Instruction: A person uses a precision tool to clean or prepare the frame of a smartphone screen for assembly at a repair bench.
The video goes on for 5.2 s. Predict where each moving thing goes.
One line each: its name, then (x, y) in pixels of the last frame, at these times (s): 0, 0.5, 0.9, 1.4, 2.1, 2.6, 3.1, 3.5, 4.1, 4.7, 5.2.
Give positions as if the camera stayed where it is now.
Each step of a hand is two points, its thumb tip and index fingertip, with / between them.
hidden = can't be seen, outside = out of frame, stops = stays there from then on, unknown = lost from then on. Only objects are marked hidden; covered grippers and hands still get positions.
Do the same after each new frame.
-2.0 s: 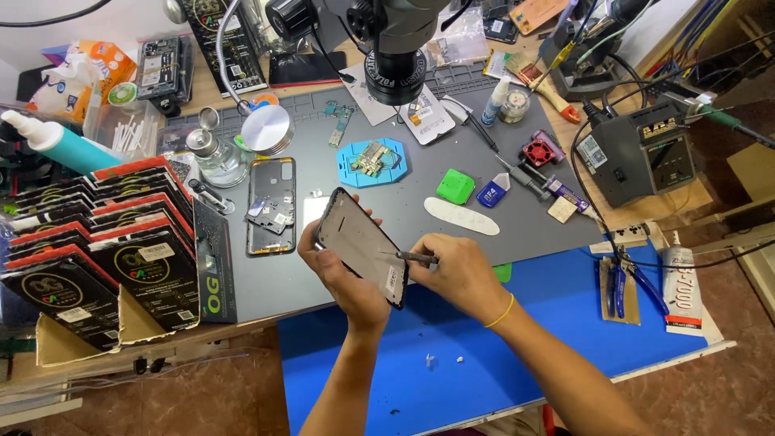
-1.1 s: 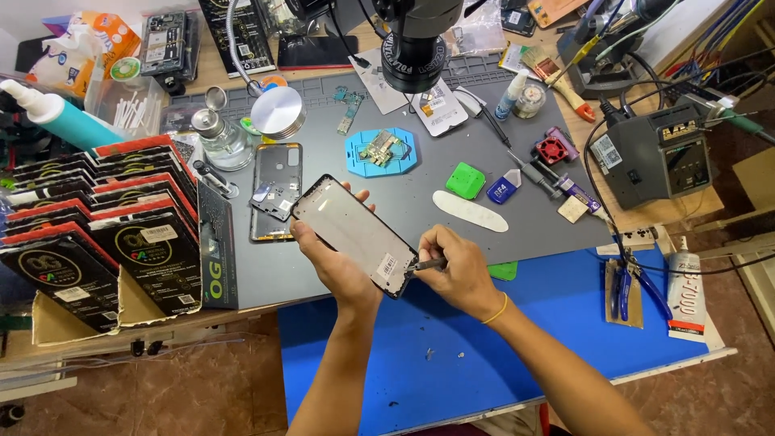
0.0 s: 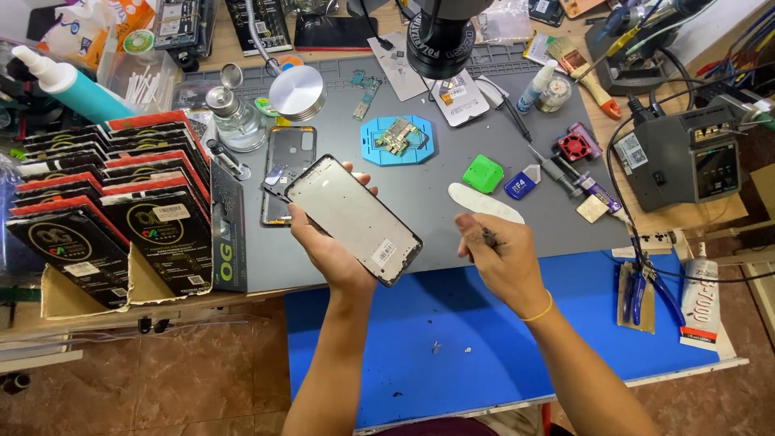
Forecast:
smartphone frame with silver plate: (354, 219) (349, 214) (358, 226) (356, 237) (352, 221) (343, 207) (344, 207) (343, 208) (342, 209) (340, 208) (355, 217)
gray double-ended precision knife: (489, 237) (508, 256) (454, 261) (446, 271) (442, 271) (454, 268) (455, 259) (453, 258) (452, 253) (452, 250) (473, 236)
left hand: (293, 205)/(326, 167) (309, 232)/(297, 204) (330, 250)/(308, 225) (331, 267)/(307, 239) (318, 239)/(297, 216) (301, 209)/(292, 186) (300, 210)/(291, 186) (300, 209)/(292, 186) (298, 209)/(291, 187) (297, 211)/(286, 190) (297, 220)/(300, 191)
right hand: (458, 217)/(458, 253) (477, 224)/(450, 238) (430, 242)/(420, 227) (425, 252)/(418, 241) (415, 246)/(410, 237) (423, 246)/(415, 237) (423, 240)/(415, 233) (421, 238)/(412, 232) (419, 235)/(409, 228) (419, 232)/(410, 224) (444, 214)/(437, 211)

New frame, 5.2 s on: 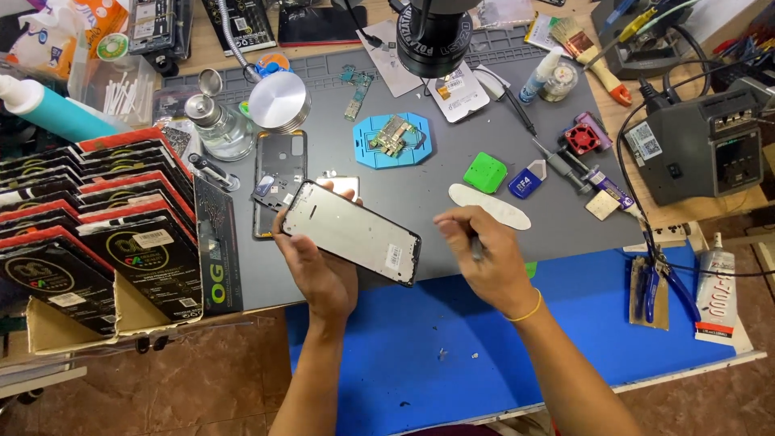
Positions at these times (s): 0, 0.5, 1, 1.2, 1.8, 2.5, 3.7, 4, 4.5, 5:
smartphone frame with silver plate: (351, 233) (357, 253) (349, 258) (348, 257) (348, 257) (346, 257) (346, 256) (348, 261) (348, 253) (352, 263)
gray double-ended precision knife: (477, 247) (497, 275) (462, 297) (459, 300) (453, 310) (457, 284) (462, 253) (466, 257) (452, 244) (463, 251)
left hand: (289, 241)/(291, 208) (376, 287)/(289, 240) (354, 288)/(293, 232) (355, 290)/(294, 234) (354, 286)/(295, 234) (352, 286)/(294, 235) (352, 284)/(295, 235) (358, 287)/(299, 239) (366, 279)/(299, 237) (377, 291)/(306, 260)
right hand: (445, 225)/(438, 221) (452, 253)/(446, 247) (434, 280)/(428, 268) (431, 282)/(426, 272) (424, 282)/(417, 271) (431, 262)/(420, 247) (419, 248)/(414, 242) (421, 251)/(417, 245) (412, 237)/(408, 232) (421, 246)/(419, 241)

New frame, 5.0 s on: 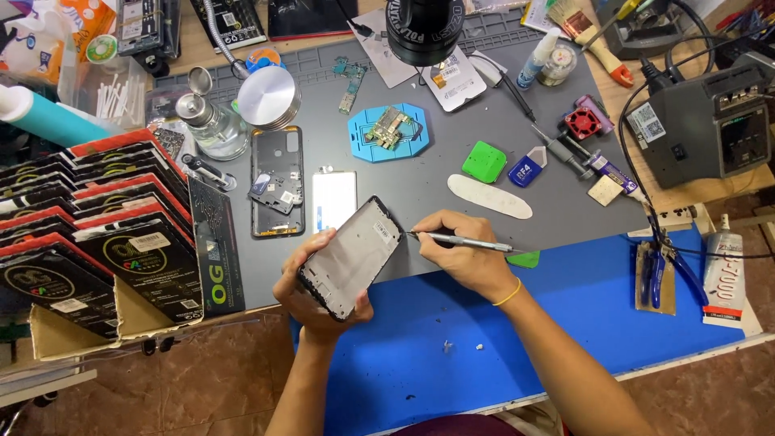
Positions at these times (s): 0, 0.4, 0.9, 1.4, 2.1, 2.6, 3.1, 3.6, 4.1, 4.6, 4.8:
smartphone frame with silver plate: (350, 257) (351, 256) (354, 260) (360, 263) (346, 251) (362, 233) (367, 227) (378, 214) (370, 208) (362, 203) (361, 207)
gray double-ended precision knife: (464, 241) (462, 244) (463, 245) (463, 245) (515, 230) (447, 295) (433, 294) (439, 284) (523, 246) (530, 188) (521, 180)
left hand: (376, 284)/(304, 255) (373, 286)/(305, 255) (380, 291)/(311, 266) (389, 294)/(320, 273) (363, 281)/(296, 238) (364, 258)/(304, 199) (342, 240)/(335, 169) (343, 211)/(353, 150) (303, 178)/(359, 134) (301, 162)/(350, 130) (304, 163)/(349, 132)
right hand: (421, 237)/(419, 233) (420, 235)/(417, 231) (420, 238)/(417, 234) (418, 239)/(417, 236) (467, 213)/(443, 222) (429, 240)/(424, 237) (411, 277)/(416, 278) (421, 271)/(423, 278) (484, 228)/(483, 254) (533, 194)/(544, 182) (533, 180)/(537, 188)

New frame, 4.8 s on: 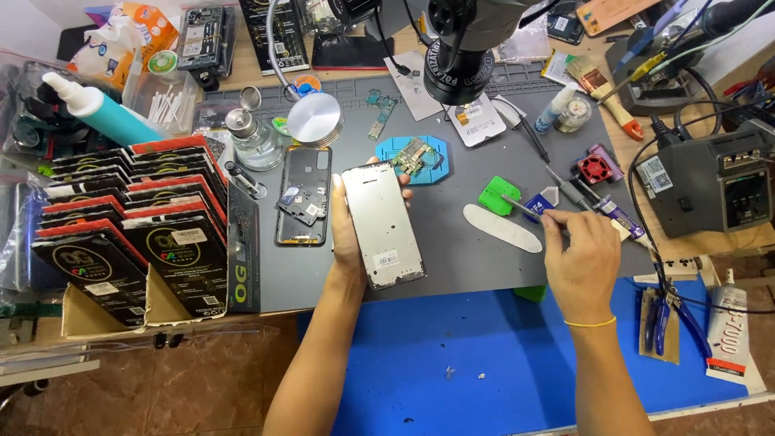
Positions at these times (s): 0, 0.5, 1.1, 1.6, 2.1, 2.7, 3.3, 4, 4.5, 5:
smartphone frame with silver plate: (383, 225) (389, 232) (388, 240) (388, 241) (398, 276) (410, 216) (371, 192) (358, 199) (356, 201) (365, 197)
gray double-ended precision knife: (535, 214) (559, 190) stops
left hand: (335, 180)/(378, 156) (345, 182)/(394, 164) (355, 183)/(395, 167) (352, 181)/(418, 183) (375, 203)/(426, 228) (388, 200)/(423, 189) (326, 194)/(373, 163) (302, 193)/(370, 158) (308, 192)/(372, 163) (306, 190)/(376, 156)
right hand: (547, 216)/(550, 224) (406, 195)/(417, 154) (355, 233)/(358, 189) (399, 237)/(389, 208) (439, 291)/(407, 229) (430, 265)/(448, 196) (388, 231)/(413, 184) (385, 251)/(404, 211) (404, 248)/(416, 222) (421, 250)/(432, 219)

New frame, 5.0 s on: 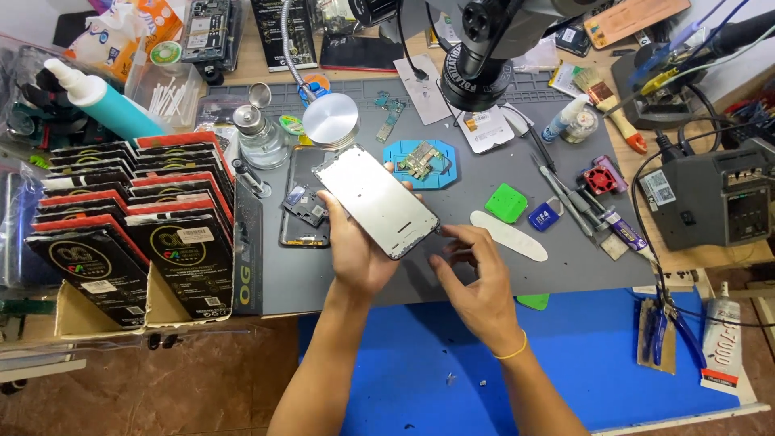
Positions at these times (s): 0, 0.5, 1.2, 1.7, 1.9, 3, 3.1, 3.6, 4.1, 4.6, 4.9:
smartphone frame with silver plate: (377, 201) (386, 206) (396, 221) (416, 211) (443, 191) (367, 206) (370, 208) (381, 208) (388, 211) (392, 215) (393, 216)
gray double-ended precision knife: (564, 200) (564, 200) (564, 200) (564, 200) (564, 200) (564, 200) (564, 200) (564, 200) (563, 198) (557, 211) (483, 216)
left hand: (318, 192)/(390, 161) (326, 211)/(388, 165) (361, 261)/(372, 176) (382, 241)/(366, 199) (438, 283)/(443, 278) (331, 192)/(395, 183) (333, 193)/(396, 185) (354, 198)/(399, 180) (355, 197)/(410, 191) (354, 196)/(415, 192) (360, 200)/(419, 198)
right hand: (432, 257)/(444, 226) (459, 265)/(460, 236) (488, 259)/(470, 229) (477, 258)/(469, 239) (487, 252)/(486, 234) (434, 226)/(437, 206) (420, 220)/(419, 213) (414, 214)/(416, 218) (566, 209)/(571, 203) (537, 222)/(540, 219) (458, 200)/(448, 179)

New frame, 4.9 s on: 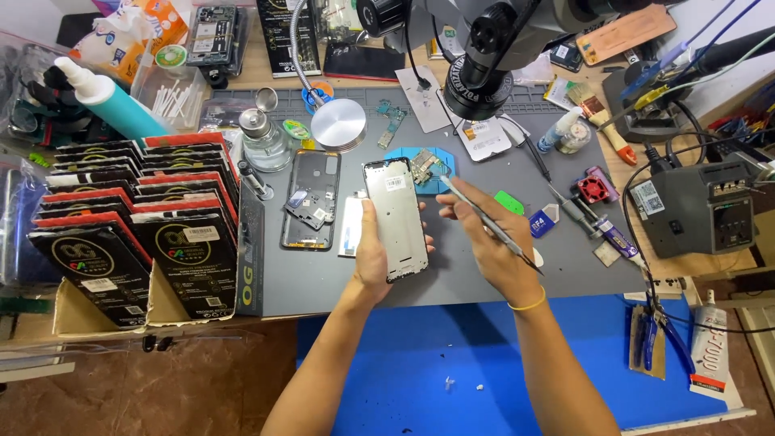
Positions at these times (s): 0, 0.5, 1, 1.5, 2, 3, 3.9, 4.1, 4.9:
gray double-ended precision knife: (484, 219) (468, 196) (470, 215) (478, 223) (478, 229) (475, 237) (477, 257) (479, 259) (454, 243)
right hand: (461, 204)/(451, 183) (435, 184)/(430, 173) (431, 193)/(435, 190) (434, 209)/(441, 205) (434, 222)/(445, 219) (433, 234)/(443, 231) (432, 250)/(442, 250) (432, 250)/(441, 250) (433, 227)/(445, 217)

